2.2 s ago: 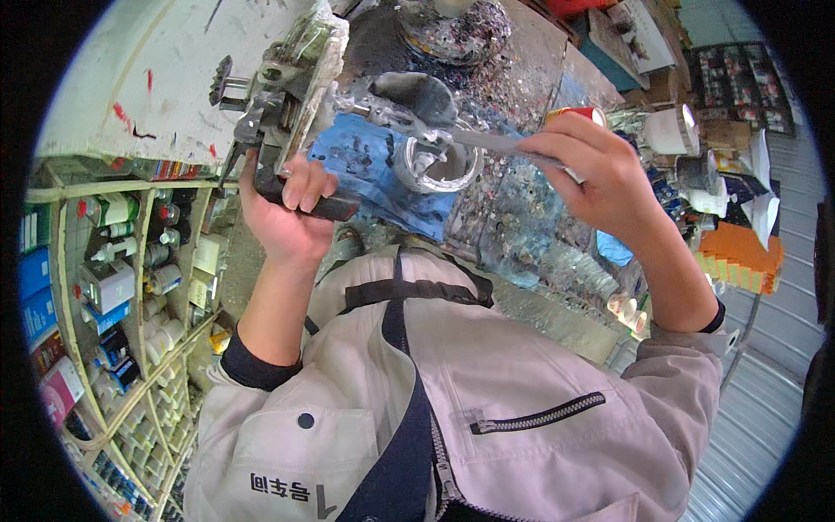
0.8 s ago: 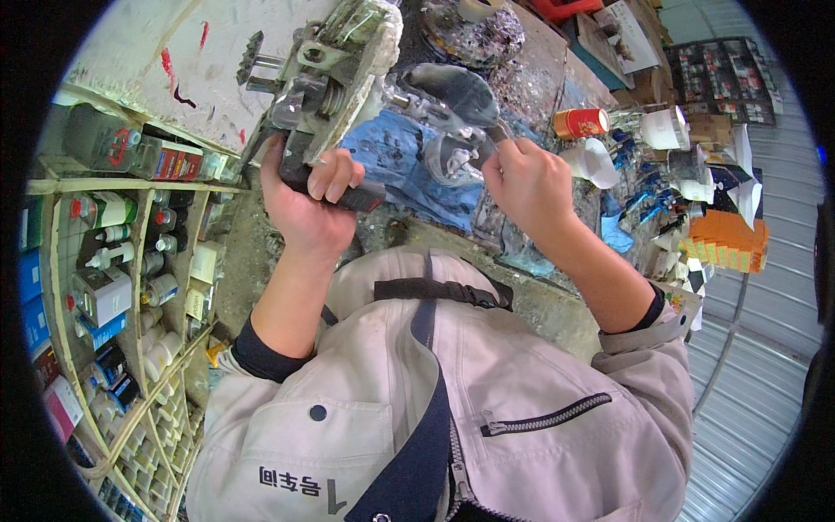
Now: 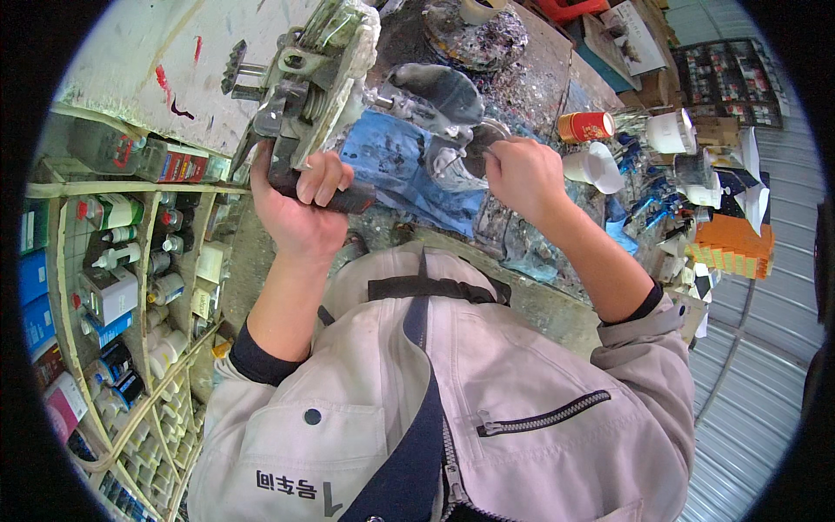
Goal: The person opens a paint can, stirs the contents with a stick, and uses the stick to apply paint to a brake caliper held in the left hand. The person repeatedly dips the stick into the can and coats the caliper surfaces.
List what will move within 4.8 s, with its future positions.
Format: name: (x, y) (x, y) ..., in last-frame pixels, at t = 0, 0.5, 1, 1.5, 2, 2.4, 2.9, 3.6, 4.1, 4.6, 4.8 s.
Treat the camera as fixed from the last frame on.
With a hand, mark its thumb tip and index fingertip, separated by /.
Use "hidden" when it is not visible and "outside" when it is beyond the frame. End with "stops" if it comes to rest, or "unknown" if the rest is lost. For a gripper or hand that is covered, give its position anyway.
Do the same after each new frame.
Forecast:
paint can mixing lid with handle and paddle: (321, 94) (326, 86) (330, 71) (316, 88) (306, 101) (312, 89) (313, 79) (316, 121) (327, 121) stops
flat metal stirring stick: (483, 153) (519, 156) (543, 163) (481, 147) (488, 149) (516, 146) (557, 114) (505, 1) outside (508, 3) (509, 6)
left hand: (259, 144)/(297, 176) (259, 140)/(299, 174) (264, 124)/(305, 152) (254, 154)/(295, 177) (251, 165)/(290, 187) (247, 154)/(290, 178) (244, 141)/(290, 166) (247, 190)/(291, 201) (256, 191)/(302, 203) stops
right hand: (490, 159)/(502, 165) (536, 168)/(542, 172) (569, 176)/(569, 185) (491, 156)/(491, 153) (495, 160)/(497, 155) (548, 141)/(540, 147) (600, 120)/(607, 136) (524, 15)/(525, 12) (528, 12)/(528, 10) (525, 22)/(520, 14) (526, 23)/(522, 15)

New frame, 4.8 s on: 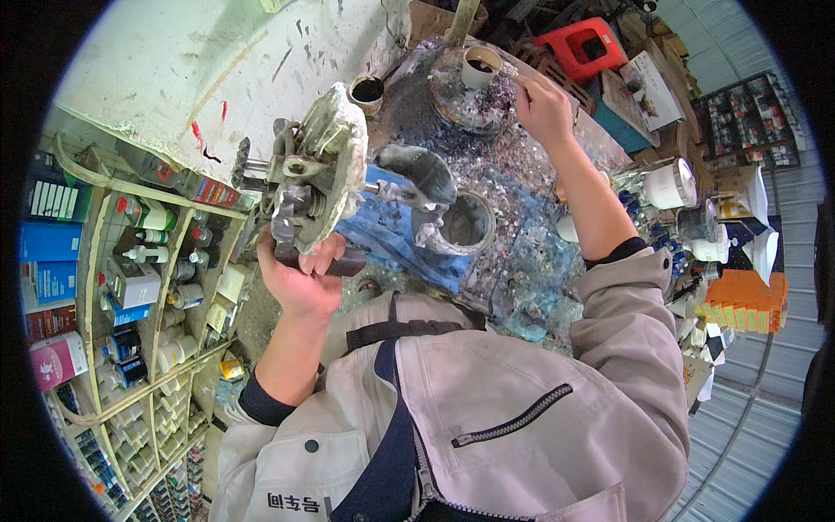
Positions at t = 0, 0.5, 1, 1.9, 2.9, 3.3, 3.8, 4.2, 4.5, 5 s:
paint can mixing lid with handle and paddle: (322, 177) (320, 177) (321, 176) (351, 161) (414, 131) (423, 144) (419, 154) (422, 131) (421, 129) (426, 144)
flat metal stirring stick: (502, 69) (501, 61) (506, 58) (554, 162) (527, 254) (533, 221) (528, 232) (505, 230) (518, 243) (529, 252)
left hand: (265, 226)/(297, 247) (265, 224)/(296, 244) (256, 223)/(297, 242) (292, 197)/(322, 226) (352, 140)/(366, 164) (346, 142)/(356, 176) (340, 152)/(350, 177) (354, 131)/(367, 168) (351, 127)/(378, 162) (341, 133)/(346, 166)
right hand: (518, 85)/(515, 78) (521, 81)/(520, 74) (525, 78)/(523, 71) (593, 203)/(592, 221) (553, 294)/(554, 275) (563, 258)/(557, 259) (561, 257)/(556, 261) (535, 274)/(538, 256) (542, 292)/(546, 271) (555, 299)/(560, 279)

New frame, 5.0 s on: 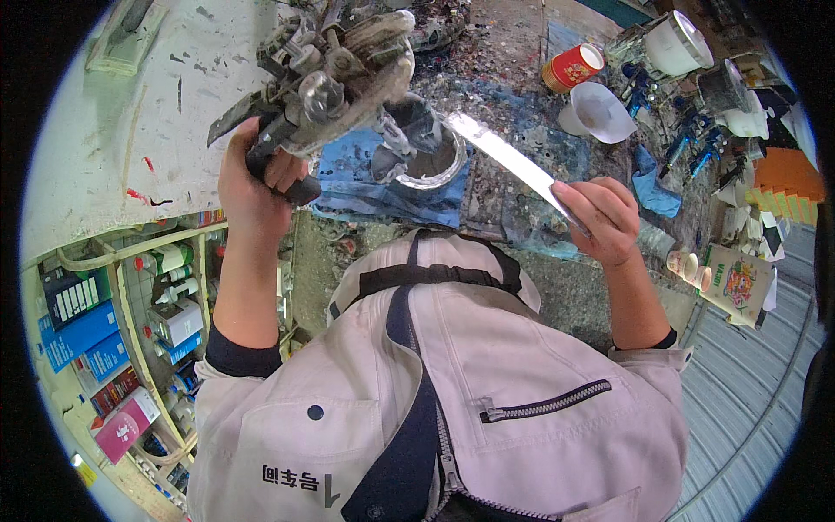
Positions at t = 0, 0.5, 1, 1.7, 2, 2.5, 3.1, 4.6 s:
paint can mixing lid with handle and paddle: (339, 89) (368, 86) (383, 80) (396, 72) (385, 71) (292, 88) (236, 151) (263, 170)
flat metal stirring stick: (511, 161) (501, 150) (488, 139) (483, 128) (489, 150) (463, 154) (431, 148) (449, 147)
left hand: (246, 125)/(264, 152) (265, 111)/(283, 142) (289, 82)/(317, 107) (300, 69)/(327, 96) (291, 72)/(320, 100) (209, 145)/(240, 169) (226, 207)/(246, 204) (213, 228)/(245, 250)
right hand: (563, 210)/(557, 185) (569, 197)/(542, 161) (539, 174)/(527, 149) (548, 166)/(530, 138) (565, 184)/(533, 156) (515, 172)/(496, 155) (460, 161)/(457, 152) (467, 126)/(489, 126)

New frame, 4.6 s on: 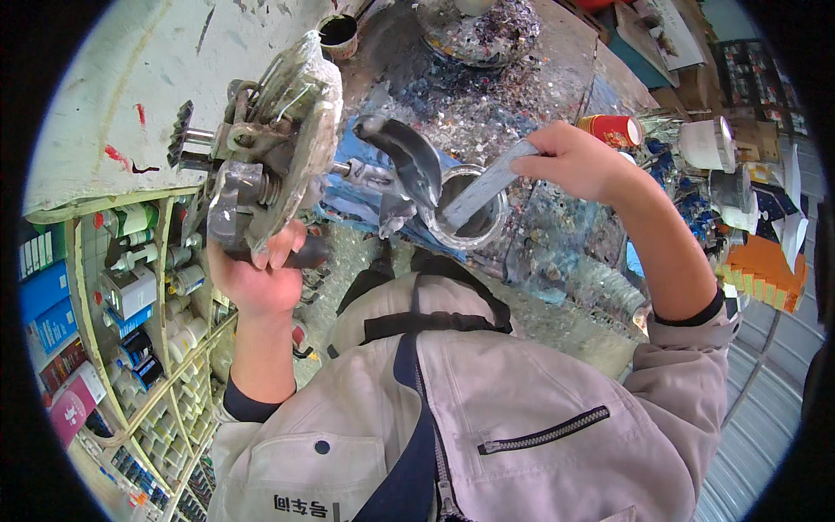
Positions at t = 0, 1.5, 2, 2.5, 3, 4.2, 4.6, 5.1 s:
paint can mixing lid with handle and paddle: (284, 157) (307, 175) (310, 176) (318, 170) (319, 167) stops
flat metal stirring stick: (489, 184) outside outside stops
left hand: (207, 214)/(246, 252) (224, 245)/(255, 264) (231, 247)/(261, 273) (224, 246)/(262, 249) (224, 243)/(260, 234) (225, 249)/(260, 244) (223, 246)/(258, 238) (223, 240)/(260, 243)
right hand: (517, 170)/(533, 174) (545, 9)/(543, 1) (546, 4)/outside outside (537, 0)/outside (543, 3)/outside stops

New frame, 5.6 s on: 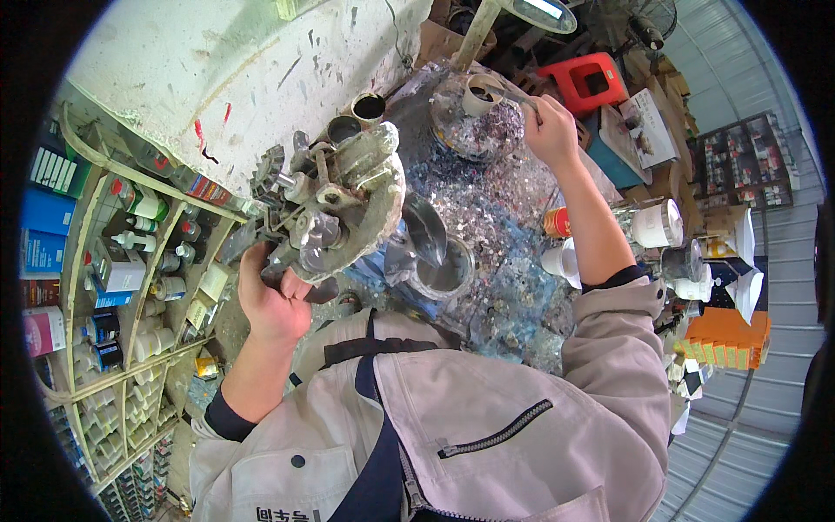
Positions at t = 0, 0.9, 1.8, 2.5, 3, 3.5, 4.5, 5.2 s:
paint can mixing lid with handle and paddle: (342, 209) (339, 204) (336, 197) (312, 167) (317, 161) (304, 167) (322, 161) (317, 204)
flat metal stirring stick: (505, 91) (535, 88) (516, 95) (535, 224) (455, 262) (446, 272) (510, 257) (513, 88)
left hand: (245, 247)/(277, 256) (250, 235)/(280, 250) (247, 226)/(278, 246) (246, 198)/(267, 230) (253, 194)/(280, 223) (242, 203)/(264, 232) (245, 190)/(272, 221) (238, 230)/(269, 244)
right hand: (529, 107)/(527, 99) (555, 106)/(552, 112) (538, 109)/(541, 123) (586, 253)/(578, 256) (465, 287)/(467, 277) (461, 286)/(459, 280) (555, 263)/(548, 267) (534, 106)/(538, 115)

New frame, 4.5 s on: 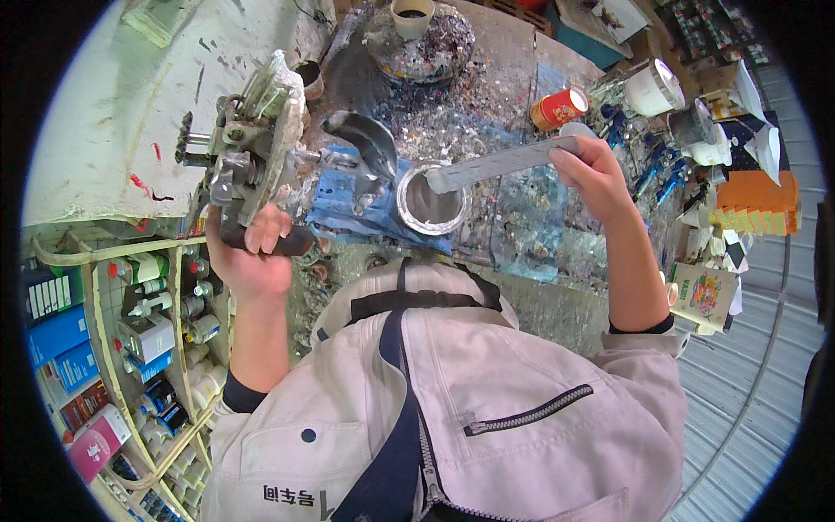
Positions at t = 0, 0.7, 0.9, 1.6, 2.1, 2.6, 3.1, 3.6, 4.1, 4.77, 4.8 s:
paint can mixing lid with handle and paddle: (264, 146) (279, 189) (273, 196) (282, 197) (286, 195) (284, 193) (286, 189) (286, 193) stops
flat metal stirring stick: (502, 163) outside outside (437, 2) (437, 0) (441, 3) (440, 1) outside (446, 2) outside outside
left hand: (204, 211)/(240, 226) (218, 249)/(250, 248) (221, 260)/(254, 263) (223, 263)/(254, 268) (222, 259)/(252, 254) (220, 261)/(253, 266) (222, 259)/(254, 270) (220, 262)/(252, 267) (223, 262)/(254, 271) (223, 258)/(254, 258) (223, 257)/(254, 255)
right hand: (553, 154)/(547, 160) (468, 4)/(478, 12) (466, 10)/(473, 14) (463, 12)/(462, 7) (466, 11)/(470, 10) (470, 10)/(474, 9) (471, 12)/(472, 7) (472, 9)/(471, 5) (476, 12)/(477, 12) (500, 12)/(503, 23) (504, 12)/(506, 23)

